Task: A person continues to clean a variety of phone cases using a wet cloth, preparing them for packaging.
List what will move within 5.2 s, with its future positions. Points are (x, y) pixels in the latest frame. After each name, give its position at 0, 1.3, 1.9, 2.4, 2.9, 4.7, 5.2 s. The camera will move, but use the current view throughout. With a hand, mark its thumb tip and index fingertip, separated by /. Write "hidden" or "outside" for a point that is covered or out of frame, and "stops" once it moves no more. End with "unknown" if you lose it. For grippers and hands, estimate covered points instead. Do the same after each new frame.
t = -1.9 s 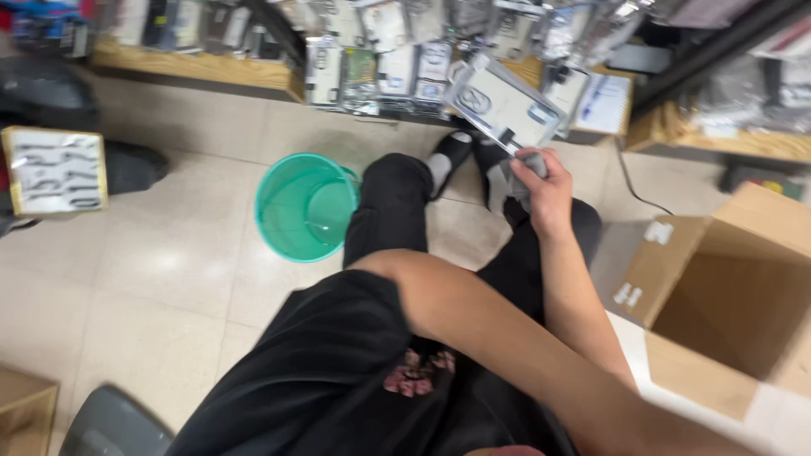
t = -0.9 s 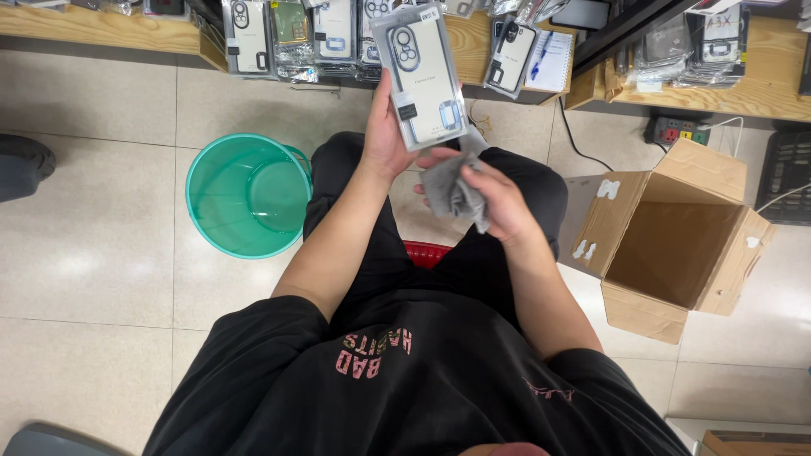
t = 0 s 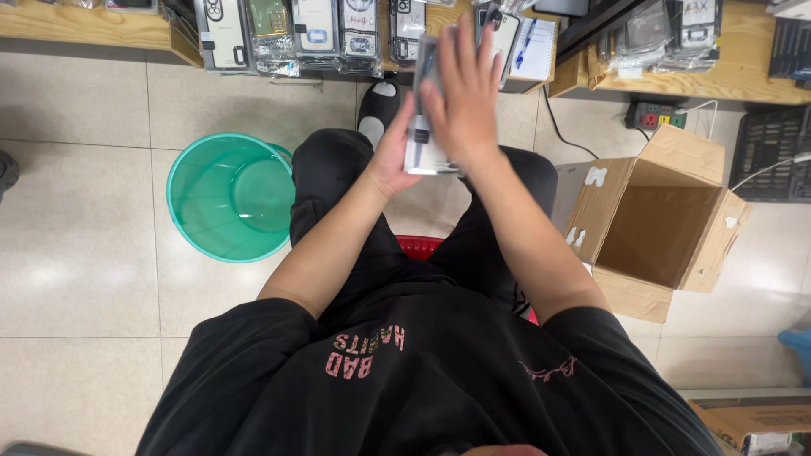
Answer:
packaged phone case with blue trim: (428, 111) (413, 120) (407, 116) (404, 125) (408, 140) (431, 133) (436, 134)
grey cleaning cloth: (437, 70) (439, 80) (434, 67) (423, 54) (420, 57) (472, 110) (479, 111)
left hand: (415, 99)/(454, 105) (396, 90)/(423, 73) (389, 87)/(431, 75) (388, 88)/(428, 83) (390, 93)/(417, 83) unknown
right hand: (424, 89)/(445, 36) (429, 100)/(438, 57) (424, 94)/(438, 49) (416, 75)/(427, 28) (408, 72)/(403, 35) (465, 116)/(480, 97) (469, 114)/(484, 96)

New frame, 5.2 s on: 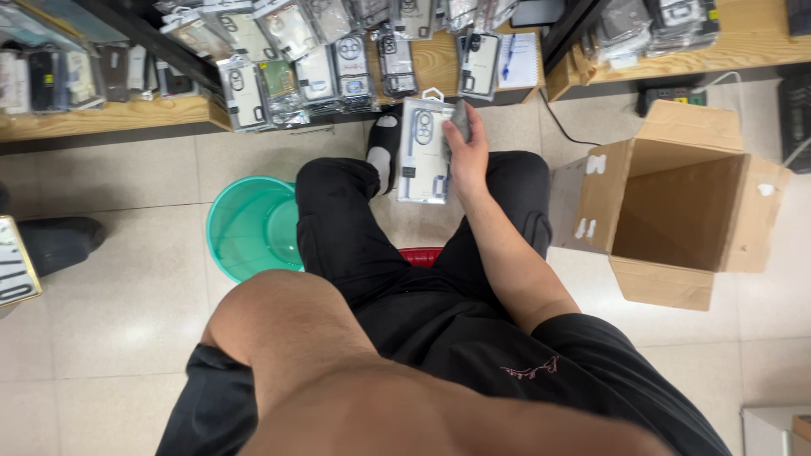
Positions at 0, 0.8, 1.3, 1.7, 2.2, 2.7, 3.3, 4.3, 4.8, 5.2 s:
packaged phone case with blue trim: (424, 151) (420, 143) (386, 140) (384, 153) (380, 158) (390, 164) (396, 177) (380, 132) (401, 169) (395, 157)
grey cleaning cloth: (460, 123) (458, 132) (383, 183) (402, 144) (396, 123) (404, 98) (397, 139) (374, 145) (394, 105) (412, 116)
left hand: (242, 395)/(358, 354) (371, 131)/(377, 102) (351, 137)/(405, 120) (363, 149)/(393, 131) (362, 148)/(396, 135) (373, 150)/(404, 140) (393, 149)/(435, 147) (379, 147)/(376, 125) (395, 147)/(397, 126) (375, 142)/(408, 135)
right hand: (449, 127)/(463, 110) (456, 125)/(471, 106) (375, 217)/(375, 170) (385, 182)/(390, 134) (388, 156)/(396, 110) (392, 132)/(392, 88) (380, 188)/(362, 158) (373, 178)/(361, 143) (396, 138)/(386, 98) (422, 135)/(421, 95)

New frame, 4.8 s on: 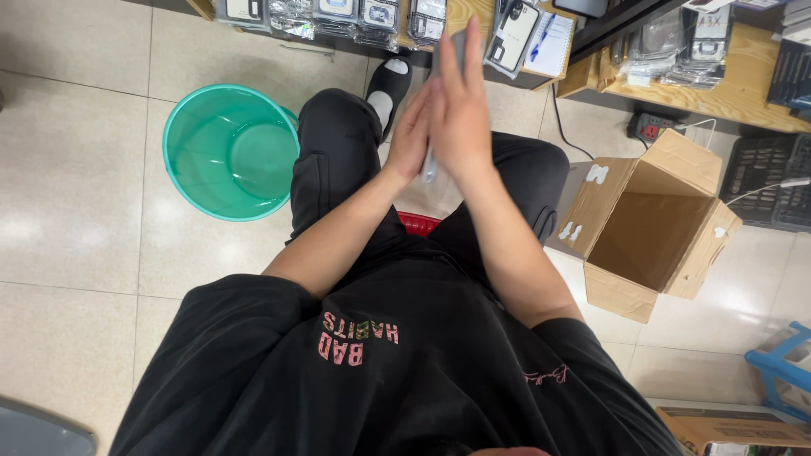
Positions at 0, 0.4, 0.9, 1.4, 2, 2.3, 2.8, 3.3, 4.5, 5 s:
packaged phone case with blue trim: (432, 127) (433, 112) (422, 102) (430, 127) (426, 135) (432, 120) (455, 161) (463, 130) (419, 130) (454, 103)
grey cleaning cloth: (454, 53) (468, 73) (416, 92) (449, 67) (447, 76) (427, 95) (518, 107) (489, 107) (485, 122) (482, 187)
left hand: (436, 101)/(440, 77) (418, 89)/(453, 92) (392, 81)/(446, 83) (408, 85)/(453, 81) (409, 86)/(463, 92) (403, 82)/(456, 87) (463, 145)/(472, 132) (466, 146)/(478, 118) (458, 160)/(483, 127) (448, 128)/(456, 91)
right hand: (443, 91)/(447, 42) (471, 97)/(486, 51) (410, 126)/(418, 77) (441, 89)/(455, 49) (439, 103)/(454, 65) (418, 127)/(422, 87) (539, 107)/(524, 97) (492, 124)/(497, 108) (492, 132)/(489, 133) (480, 165)/(469, 169)

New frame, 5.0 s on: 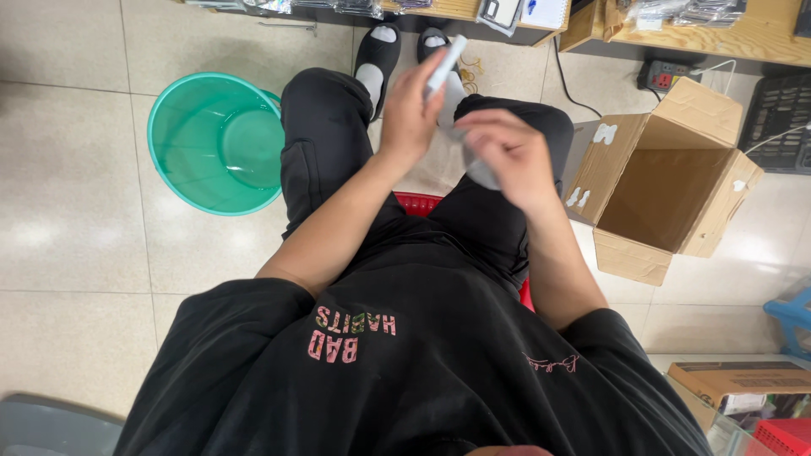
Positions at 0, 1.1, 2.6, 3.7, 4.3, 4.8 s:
packaged phone case with blue trim: (444, 70) (436, 118) (416, 113) (424, 118) (431, 96) (430, 94)
grey cleaning cloth: (479, 162) (480, 83) (441, 30) (454, 65) (475, 24) (451, 21)
left hand: (440, 98)/(445, 57) (425, 77)/(468, 102) (407, 65)/(436, 73) (418, 85)/(446, 49) (414, 75)/(441, 41) (408, 73)/(433, 53)
right hand: (475, 138)/(464, 144) (467, 106)/(491, 61) (416, 76)/(421, 24) (465, 43)/(488, 20) (502, 16)/(516, 1) (481, 64)/(471, 55)

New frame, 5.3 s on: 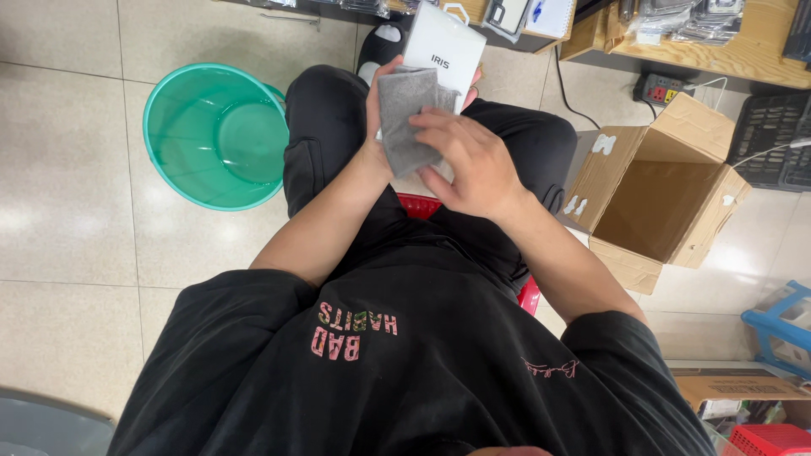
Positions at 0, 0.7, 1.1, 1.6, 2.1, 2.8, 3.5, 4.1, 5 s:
packaged phone case with blue trim: (437, 70) (422, 56) (394, 45) (407, 90) (446, 61) (423, 59) (414, 50) (431, 64) (427, 66)
grey cleaning cloth: (409, 117) (408, 113) (413, 94) (444, 36) (411, 73) (429, 34) (437, 79) (426, 40) (432, 105)
left hand: (402, 61)/(472, 63) (386, 59)/(439, 55) (366, 47)/(433, 30) (395, 52)/(440, 32) (389, 74)/(451, 47) (418, 52)/(425, 15) (384, 48)/(439, 39) (384, 66)/(437, 48) (421, 58)/(424, 34)
right hand: (417, 171)/(423, 149) (422, 109)/(439, 102) (443, 83)/(461, 69) (391, 101)/(403, 20) (386, 123)/(382, 57) (408, 73)/(413, 23) (402, 107)/(425, 52) (394, 90)/(410, 31) (413, 120)/(457, 67)

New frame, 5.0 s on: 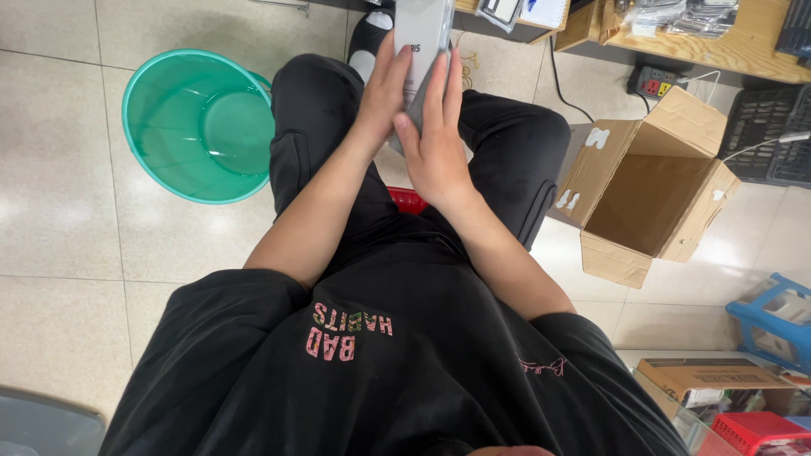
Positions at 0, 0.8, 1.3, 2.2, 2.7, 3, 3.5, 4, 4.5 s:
packaged phone case with blue trim: (418, 61) (412, 56) (389, 57) (400, 58) (431, 86) (427, 80) (423, 65) outside outside
grey cleaning cloth: (422, 101) (404, 102) (389, 99) (415, 76) (499, 41) (470, 57) (452, 65) (516, 52) (532, 49)
left hand: (411, 53)/(415, 27) (408, 54)/(415, 23) (351, 53)/(421, 31) (376, 44)/(441, 28) (422, 71)/(439, 67) (410, 57)/(435, 52) (413, 38)/(426, 35) (484, 36)/(471, 44) (511, 22)/(497, 31)
right hand: (403, 116)/(448, 62) (391, 121)/(429, 69) (369, 115)/(388, 58) (394, 100)/(428, 46) (543, 19)/(491, 18) (477, 74)/(476, 25) (453, 62)/(463, 33) (515, 41)/(528, 39) (548, 56)/(560, 55)

